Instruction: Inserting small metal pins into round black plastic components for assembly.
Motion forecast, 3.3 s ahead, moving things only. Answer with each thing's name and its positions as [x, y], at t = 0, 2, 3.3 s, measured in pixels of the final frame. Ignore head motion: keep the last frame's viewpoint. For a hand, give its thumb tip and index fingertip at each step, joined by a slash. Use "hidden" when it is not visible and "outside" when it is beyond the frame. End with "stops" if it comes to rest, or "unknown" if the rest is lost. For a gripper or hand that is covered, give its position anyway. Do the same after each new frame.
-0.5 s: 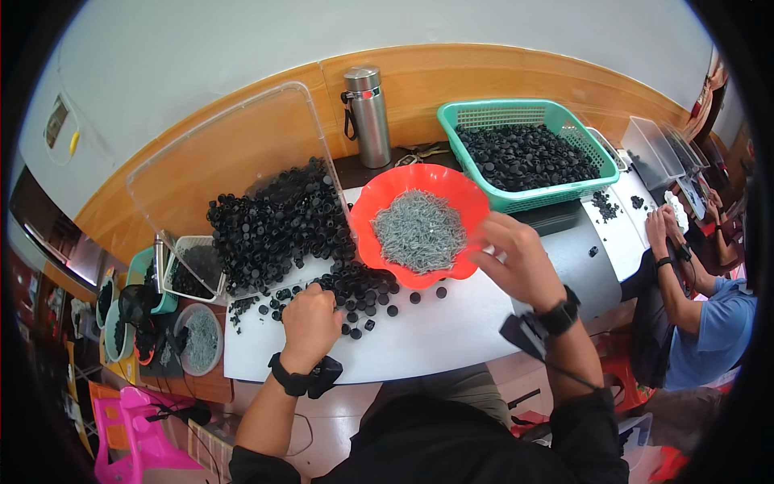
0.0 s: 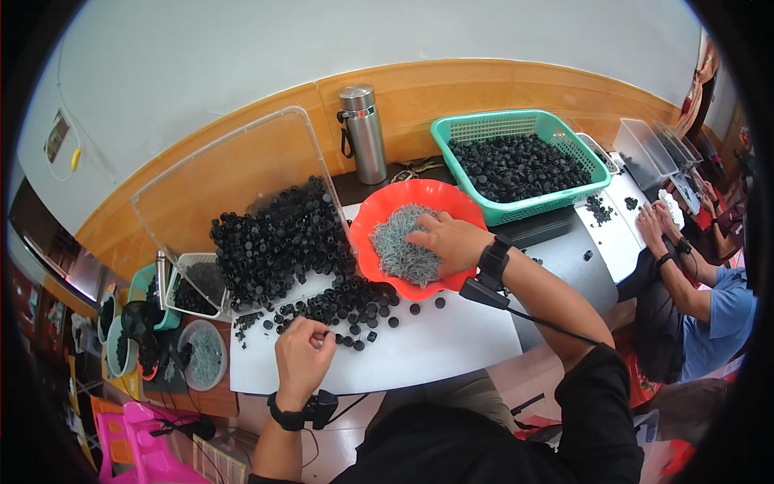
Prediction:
bunch of small metal pins: hidden [434, 238] [458, 309]
round black plastic component: [322, 336] [358, 358] [355, 358]
left hand: [330, 336]/[325, 335] [364, 359]/[359, 357] [362, 359]/[356, 356]
right hand: [443, 270]/[413, 241] [437, 249]/[430, 239] [453, 319]/[449, 302]

